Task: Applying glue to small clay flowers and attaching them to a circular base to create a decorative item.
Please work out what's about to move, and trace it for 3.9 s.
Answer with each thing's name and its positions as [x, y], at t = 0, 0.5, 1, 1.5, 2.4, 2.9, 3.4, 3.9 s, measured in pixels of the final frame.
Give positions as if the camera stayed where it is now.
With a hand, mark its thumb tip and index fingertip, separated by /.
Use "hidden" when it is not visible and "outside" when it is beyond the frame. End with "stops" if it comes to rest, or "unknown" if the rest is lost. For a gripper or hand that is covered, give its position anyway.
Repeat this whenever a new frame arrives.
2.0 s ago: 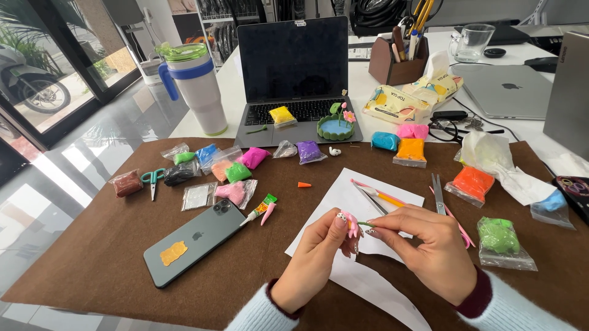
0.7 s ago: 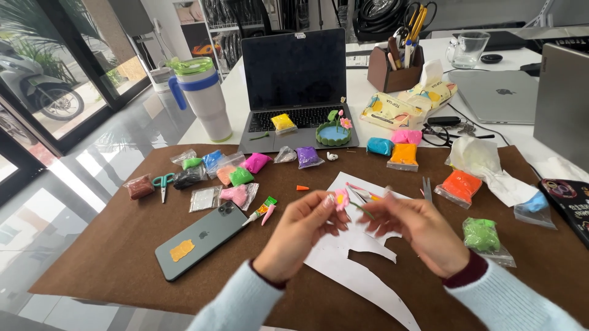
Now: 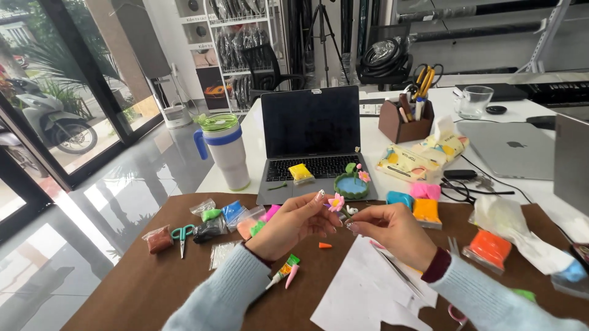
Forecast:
pink clay flower with green stem: [337, 203] [331, 202] [334, 201] [349, 180] [304, 182] [304, 179] [347, 244] [341, 247]
round blue and green clay pond base: [352, 186] [352, 186] [352, 186] [352, 186] [348, 183] [349, 178] [363, 274] [365, 276]
left hand: [323, 196]/[340, 203] [327, 191]/[339, 200] [332, 191]/[343, 199] [354, 198]/[355, 190] [316, 192]/[317, 194] [316, 189]/[317, 194] [359, 260]/[354, 260] [356, 263]/[352, 255]
right hand: [351, 231]/[346, 224] [344, 221]/[342, 222] [345, 219]/[345, 219] [357, 204]/[354, 200] [339, 198]/[368, 151] [345, 196]/[376, 148] [353, 301]/[382, 221] [404, 294]/[409, 228]

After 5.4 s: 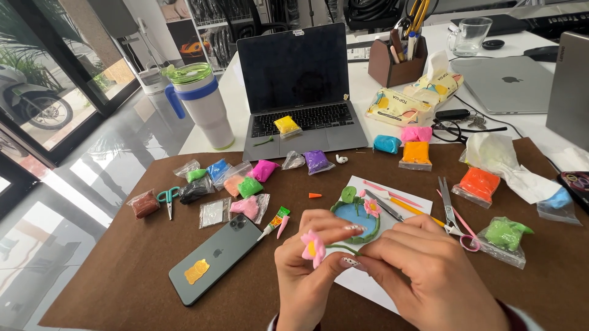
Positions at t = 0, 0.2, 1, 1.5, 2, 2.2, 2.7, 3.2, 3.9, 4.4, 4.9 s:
pink clay flower with green stem: [315, 248] [315, 258] [309, 288] [316, 298] [310, 273] [309, 280] [307, 288] [301, 297] [306, 281] [344, 236] [389, 258]
left hand: [353, 254]/[356, 235] [350, 251]/[356, 247] [353, 273]/[347, 240] [354, 265]/[356, 259] [331, 275]/[341, 253] [333, 268]/[336, 265] [332, 275]/[333, 268] [318, 279]/[321, 268] [340, 273]/[336, 241] [363, 240]/[361, 234] [378, 261]/[376, 265]
right hand: [352, 260]/[364, 264] [355, 266]/[365, 269] [357, 261]/[361, 269] [359, 262]/[374, 282] [355, 264]/[365, 278] [356, 268]/[360, 276] [343, 276]/[329, 262] [324, 290]/[322, 283] [351, 283]/[344, 274] [359, 264]/[353, 248] [436, 238]/[405, 219]

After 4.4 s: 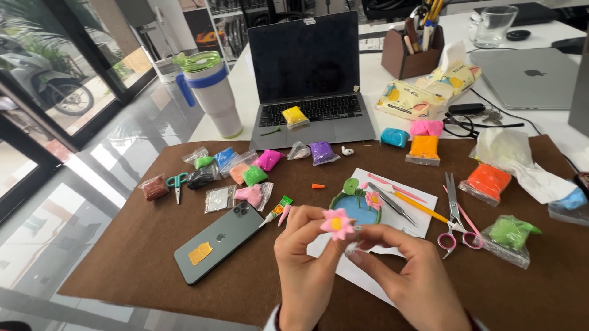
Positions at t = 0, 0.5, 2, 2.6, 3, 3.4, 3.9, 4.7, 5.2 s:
pink clay flower with green stem: [337, 224] [379, 248] [345, 198] [355, 192] [353, 195] [341, 194] [332, 196] [325, 192] [325, 194]
left hand: [353, 228]/[352, 222] [368, 250]/[366, 253] [352, 203]/[348, 202] [354, 226]/[336, 168] [345, 219]/[341, 182] [355, 206]/[349, 200] [345, 205]/[342, 202] [346, 200]/[342, 193] [347, 200]/[344, 195]
right hand: [352, 253]/[347, 238] [425, 229]/[396, 209] [352, 213]/[344, 202] [348, 212]/[346, 218] [348, 211]/[355, 220] [346, 213]/[349, 219] [394, 186]/[387, 183] [397, 198]/[390, 194] [398, 200]/[391, 196]

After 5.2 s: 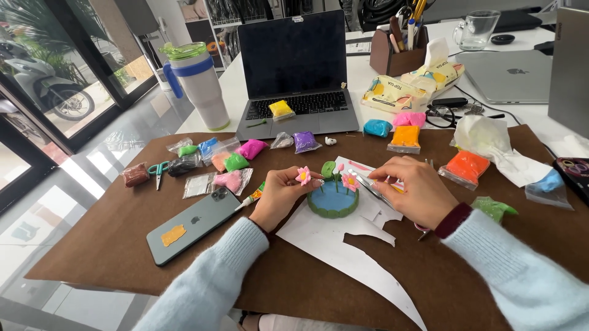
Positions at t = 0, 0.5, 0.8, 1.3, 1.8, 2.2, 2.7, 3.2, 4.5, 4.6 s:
pink clay flower with green stem: [304, 176] [305, 176] [305, 176] [304, 176] [301, 157] [304, 169] stops
left hand: [325, 182]/[323, 177] [325, 183]/[322, 179] [326, 184]/[322, 180] [326, 183]/[322, 178] [321, 166]/[319, 159] [324, 179]/[322, 173] stops
right hand: [378, 184]/[372, 180] [377, 187]/[371, 184] [376, 188]/[370, 185] [377, 190]/[371, 188] [378, 188]/[372, 187] [377, 190]/[372, 190] stops

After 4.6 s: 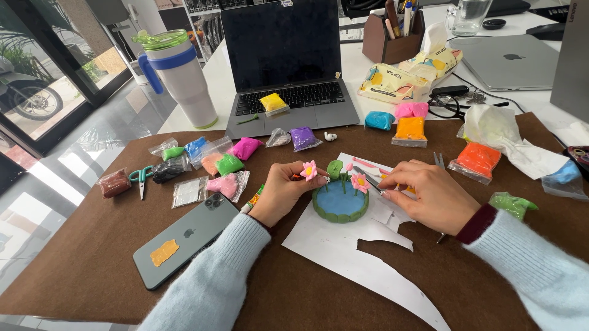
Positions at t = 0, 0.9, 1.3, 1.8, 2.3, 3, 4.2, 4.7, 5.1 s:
left hand: [330, 180]/[327, 175] [331, 180]/[327, 175] [327, 179]/[325, 173] [327, 181]/[324, 174] [328, 183]/[325, 176] [328, 183]/[324, 177] [326, 179]/[326, 177] [322, 178]/[313, 178] [323, 178]/[317, 174]
right hand: [386, 192]/[383, 191] [387, 193]/[383, 193] [388, 195]/[384, 195] [388, 198]/[385, 198] [389, 198]/[385, 198] [389, 199]/[385, 199] [520, 128]/[515, 127] [340, 121]/[339, 116] [349, 117]/[347, 112]

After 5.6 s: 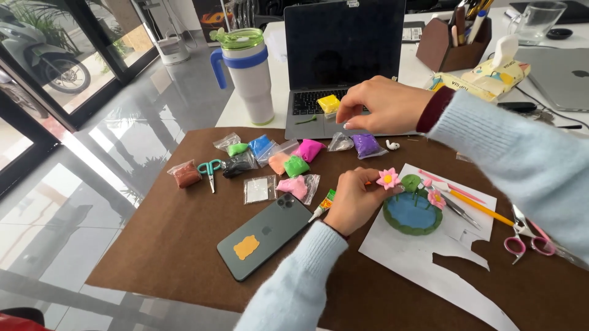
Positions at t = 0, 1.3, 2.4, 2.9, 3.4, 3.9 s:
pink clay flower with green stem: [388, 178] [373, 164] [430, 201] [434, 204] [435, 205] [430, 206]
green and orange glue tube: [323, 205] [392, 102] [584, 200] stops
left hand: [401, 187]/[394, 181] [393, 172]/[395, 169] [464, 197]/[456, 195] [468, 199]/[461, 197] [470, 199]/[462, 196] [465, 200]/[458, 197]
right hand: [348, 125]/[345, 125] [404, 111]/[409, 107] [583, 206]/[582, 192] outside/[588, 194] [584, 205]/[586, 193] [580, 204]/[585, 191]

